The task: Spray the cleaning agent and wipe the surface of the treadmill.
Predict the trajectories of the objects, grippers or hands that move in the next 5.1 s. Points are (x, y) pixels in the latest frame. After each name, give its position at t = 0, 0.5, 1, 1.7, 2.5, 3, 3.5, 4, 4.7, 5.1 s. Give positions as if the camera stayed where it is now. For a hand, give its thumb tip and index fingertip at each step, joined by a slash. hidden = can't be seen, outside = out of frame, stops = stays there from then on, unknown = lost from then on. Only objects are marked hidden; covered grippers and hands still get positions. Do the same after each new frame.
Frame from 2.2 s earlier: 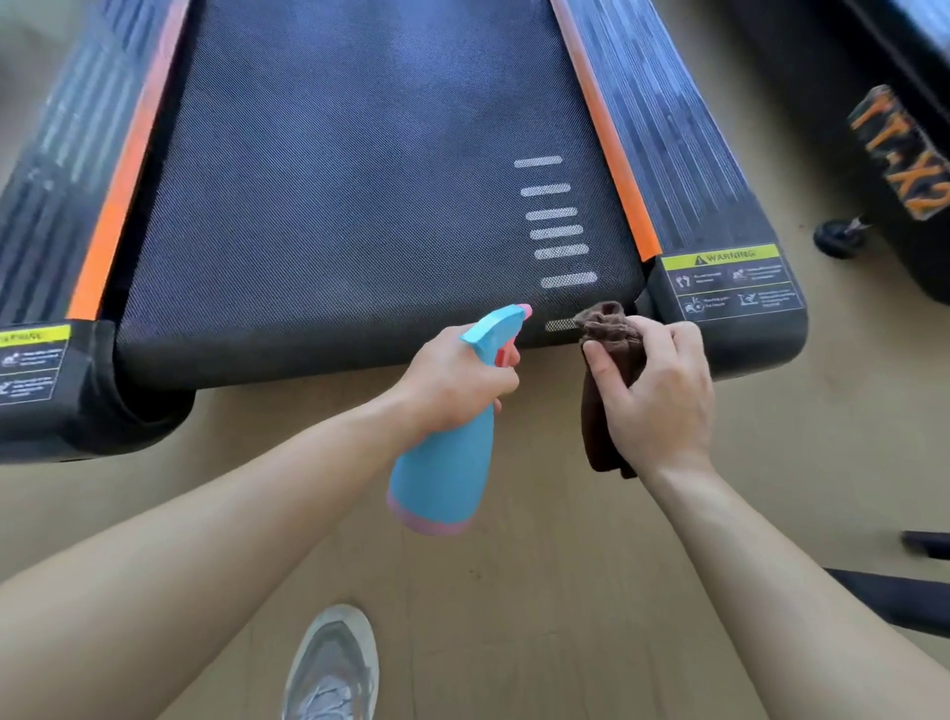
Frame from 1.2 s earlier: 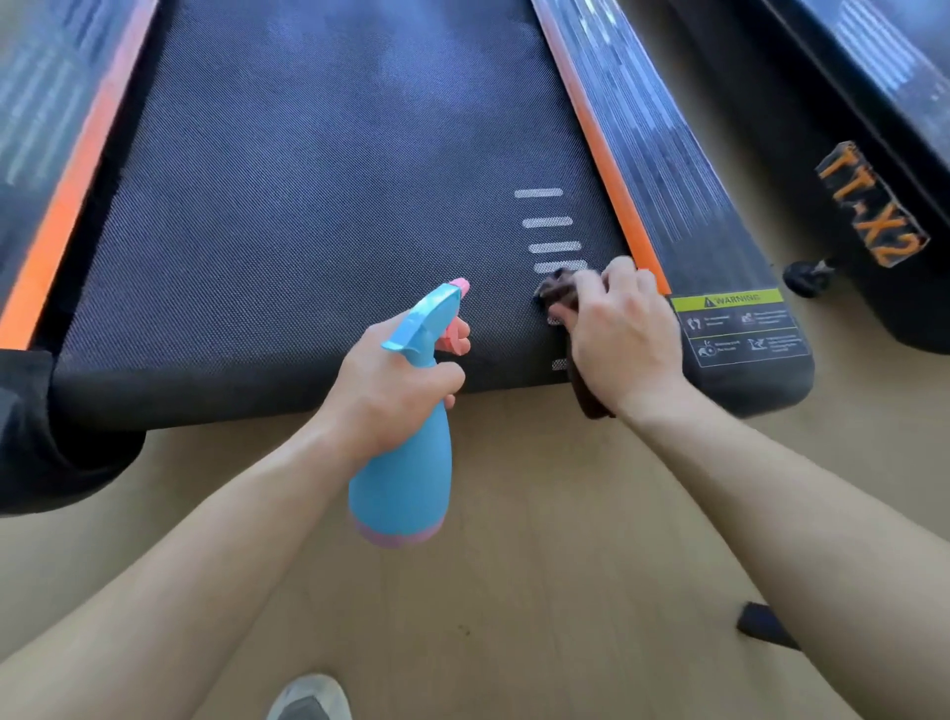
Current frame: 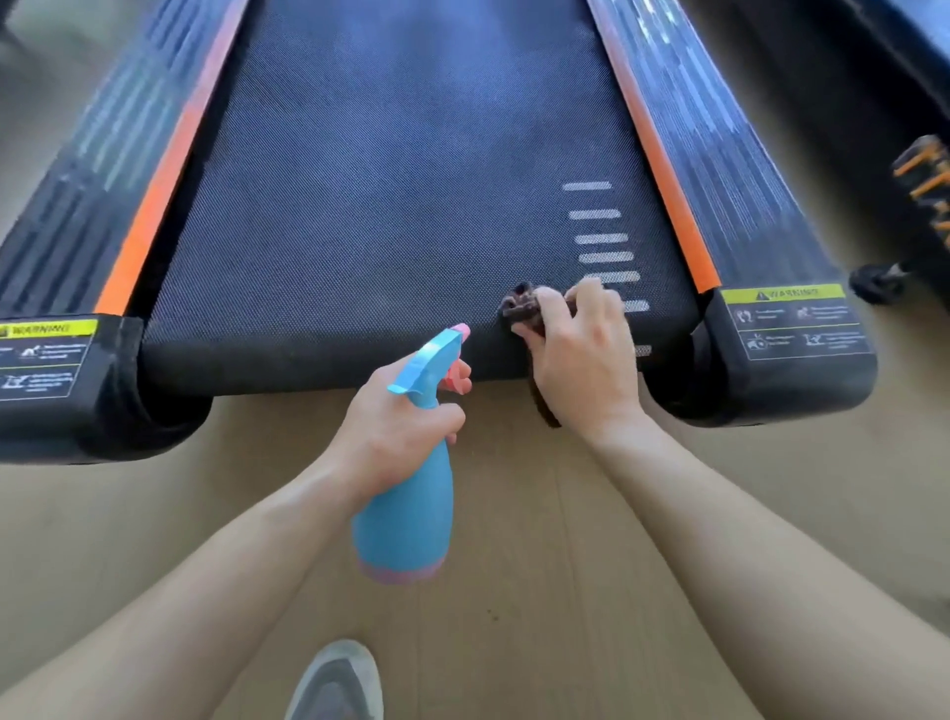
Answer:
blue spray bottle with pink nozzle: (411, 475) (409, 503) (439, 491) (498, 528) (471, 425) (472, 410) (474, 395) (471, 416) (445, 425) (417, 471)
brown cleaning cloth: (533, 327) (603, 327) (592, 435) (634, 451) (589, 376) (597, 374) (604, 373) (619, 366) (612, 356) (583, 370)
left hand: (453, 421)/(480, 353) (455, 446)/(485, 367) (485, 444)/(512, 398) (547, 477)/(586, 447) (518, 400)/(549, 374) unknown
right hand: (529, 319)/(552, 302) (599, 307)/(628, 286) (590, 423)/(614, 403) (631, 433)/(660, 411) (590, 375)/(625, 366) unknown

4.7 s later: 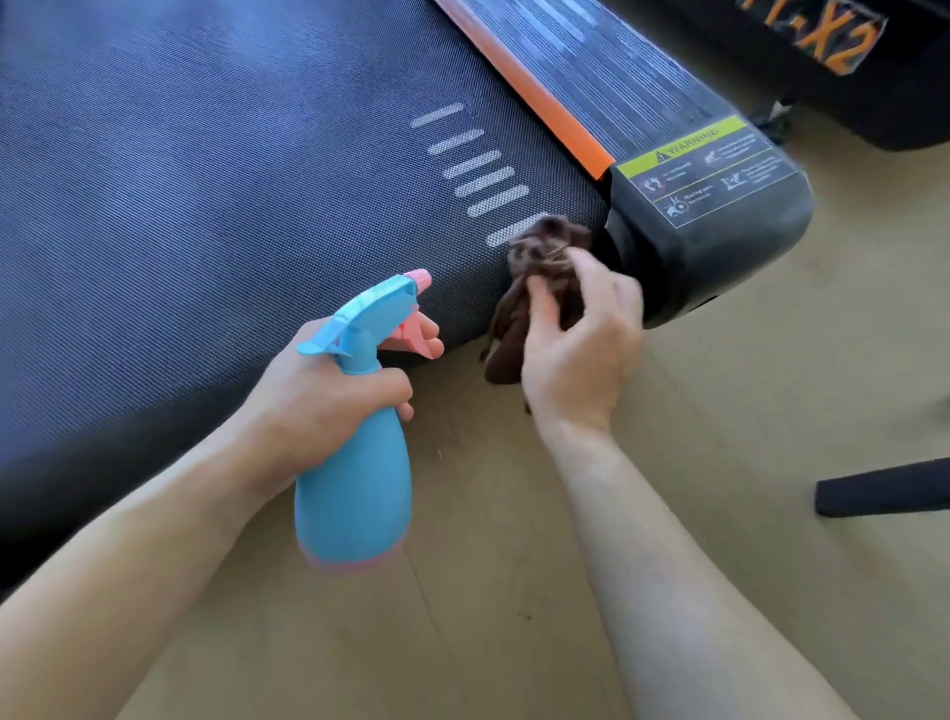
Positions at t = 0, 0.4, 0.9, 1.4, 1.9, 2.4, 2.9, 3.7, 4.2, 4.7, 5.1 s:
blue spray bottle with pink nozzle: (358, 441) (346, 511) (358, 634) (397, 535) (335, 568) (298, 564) (280, 569) (258, 565) (202, 601) (217, 584) (264, 553)
brown cleaning cloth: (530, 285) (505, 314) (503, 336) (544, 398) (497, 294) (485, 301) (421, 312) (341, 350) (258, 358) (298, 329) (404, 296)
left hand: (404, 390)/(438, 344) (382, 444)/(403, 405) (390, 522)/(406, 447) (420, 461)/(436, 411) (359, 492)/(371, 426) (312, 499)/(330, 437) (292, 506)/(305, 432) (259, 503)/(260, 426) (210, 526)/(215, 452) (223, 513)/(241, 436) (260, 489)/(266, 410)
right hand: (543, 282)/(566, 255) (506, 302)/(521, 273) (505, 313)/(514, 280) (546, 376)/(559, 342) (492, 286)/(519, 253) (493, 299)/(511, 264) (424, 305)/(433, 269) (328, 311)/(320, 265) (204, 314)/(198, 279) (261, 267)/(265, 231) (389, 237)/(397, 203)

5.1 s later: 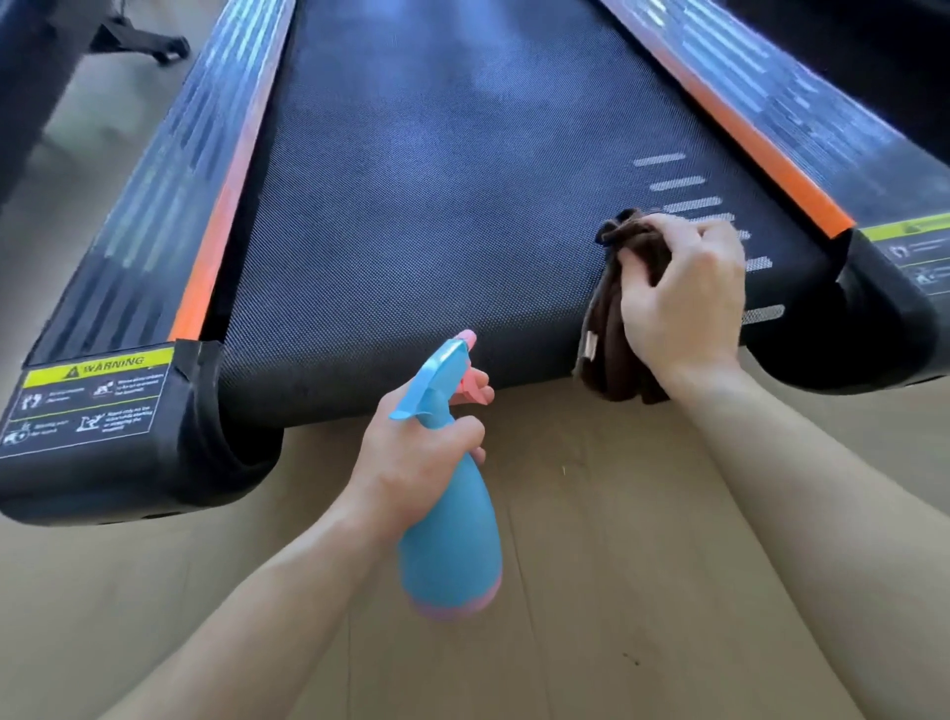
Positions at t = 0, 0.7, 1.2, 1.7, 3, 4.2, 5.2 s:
blue spray bottle with pink nozzle: (451, 494) (471, 514) (485, 577) (407, 558) (364, 527) (334, 502) (355, 508)
brown cleaning cloth: (617, 303) (582, 381) (642, 475) (532, 311) (431, 340) (416, 363) (462, 368)
left hand: (461, 437)/(480, 370) (496, 457)/(517, 390) (512, 511)/(522, 482) (430, 489)/(438, 402) (379, 468)/(388, 420) (332, 453)/(339, 381) (370, 456)/(381, 422)
right hand: (627, 247)/(638, 220) (598, 378)/(602, 342) (646, 445)/(657, 413) (528, 307)/(546, 282) (436, 329)/(437, 298) (442, 368)/(424, 337) (484, 360)/(470, 333)

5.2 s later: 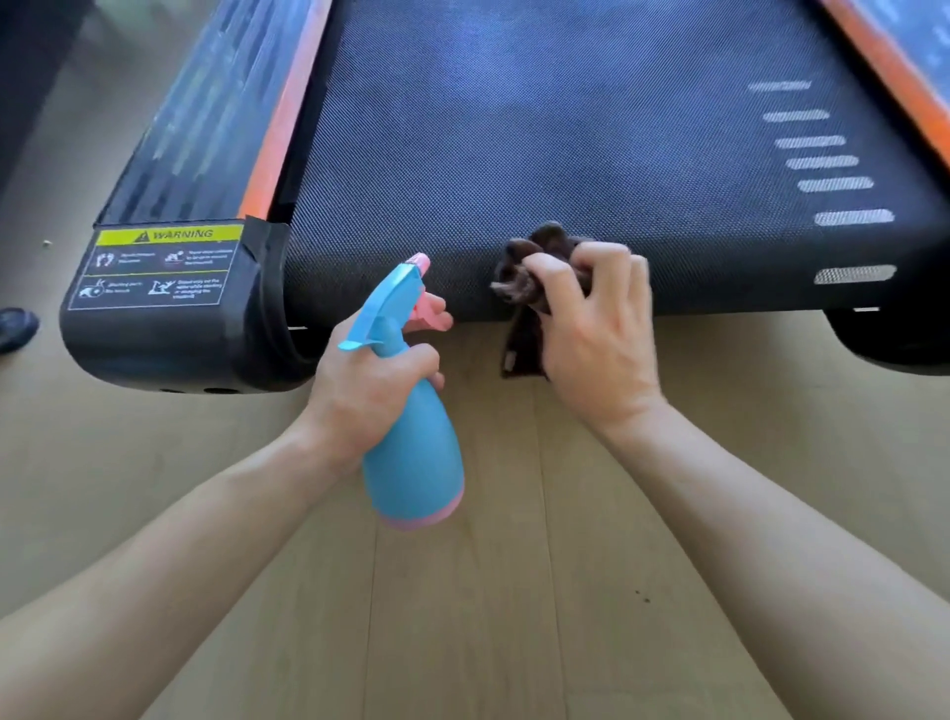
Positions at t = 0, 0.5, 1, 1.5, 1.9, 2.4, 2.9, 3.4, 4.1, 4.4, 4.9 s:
blue spray bottle with pink nozzle: (408, 411) (442, 415) (406, 471) (367, 496) (316, 454) (302, 491) (287, 508) (297, 528) (295, 548) (250, 585) (221, 624)
brown cleaning cloth: (530, 288) (534, 279) (568, 376) (506, 285) (408, 291) (391, 263) (386, 294) (381, 301) (414, 303) (353, 303) (391, 325)
left hand: (427, 363)/(442, 331) (464, 370)/(481, 326) (422, 421)/(429, 368) (392, 438)/(406, 363) (323, 404)/(325, 313) (318, 438)/(321, 357) (307, 427)/(309, 346) (313, 455)/(322, 393) (314, 469)/(320, 432) (262, 503)/(271, 436) (234, 542)/(245, 483)
right hand: (555, 283)/(545, 252) (555, 296)/(538, 262) (581, 359)/(576, 329) (510, 263)/(517, 233) (432, 289)/(416, 258) (408, 257)/(398, 235) (391, 277)/(388, 254) (358, 261)/(361, 233) (399, 281)/(401, 244) (330, 274)/(336, 253) (403, 321)/(380, 307)

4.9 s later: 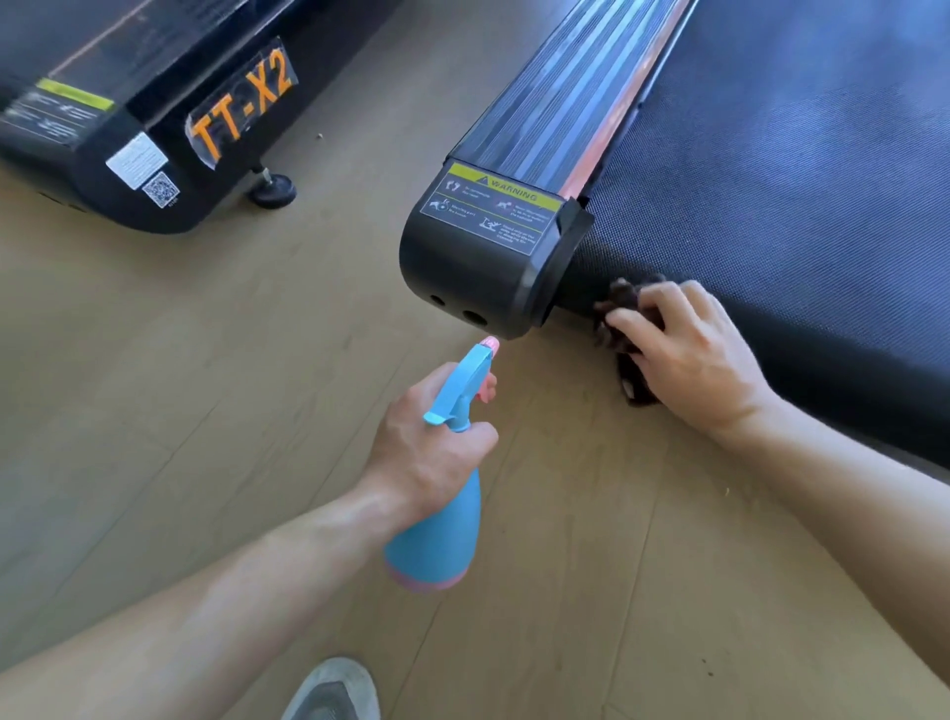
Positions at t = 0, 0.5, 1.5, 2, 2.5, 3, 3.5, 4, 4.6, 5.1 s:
blue spray bottle with pink nozzle: (444, 487) (432, 502) (442, 516) (469, 463) (493, 416) (502, 354) (494, 343) (491, 348) (493, 438) (524, 453)
brown cleaning cloth: (628, 328) (631, 336) (642, 345) (660, 303) (622, 276) (627, 207) (627, 191) (617, 201) (648, 292) (592, 314)
left hand: (478, 433)/(492, 395) (462, 445)/(478, 398) (478, 458)/(491, 406) (508, 408)/(523, 356) (531, 363)/(548, 311) (545, 292)/(560, 268) (541, 281)/(556, 259) (536, 295)/(549, 274) (546, 376)/(569, 318) (577, 397)/(590, 348)
right hand: (640, 329)/(627, 310) (647, 324)/(631, 317) (662, 342)/(649, 339) (662, 282)/(669, 253) (611, 210)/(621, 185) (615, 160)/(625, 147) (623, 147)/(628, 140) (620, 151)/(624, 141) (634, 251)/(638, 226) (605, 283)/(603, 260)

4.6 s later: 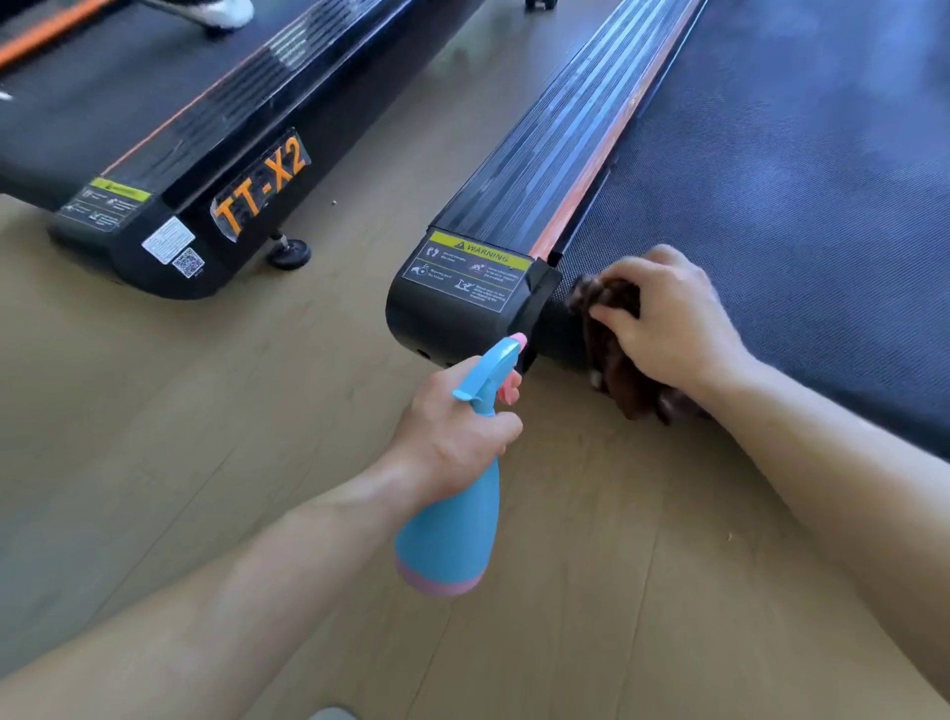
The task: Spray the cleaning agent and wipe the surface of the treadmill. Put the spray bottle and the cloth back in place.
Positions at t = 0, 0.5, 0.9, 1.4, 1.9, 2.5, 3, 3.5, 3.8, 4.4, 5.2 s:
blue spray bottle with pink nozzle: (459, 487) (491, 500) (489, 492) (494, 508) (466, 499) (517, 510) (733, 543) outside hidden hidden hidden
brown cleaning cloth: (615, 341) (565, 363) (606, 401) (680, 418) (583, 367) (609, 373) outside outside hidden hidden hidden
left hand: (505, 427)/(531, 371) (536, 446)/(553, 398) (521, 429)/(545, 383) (529, 444)/(553, 398) (504, 437)/(529, 384) (561, 452)/(576, 411) (822, 501)/(831, 456) outside unknown
right hand: (597, 304)/(601, 281) (575, 333)/(571, 313) (622, 370)/(614, 376) (712, 404)/(693, 404) (602, 360)/(600, 335) (631, 383)/(624, 358) outside outside unknown

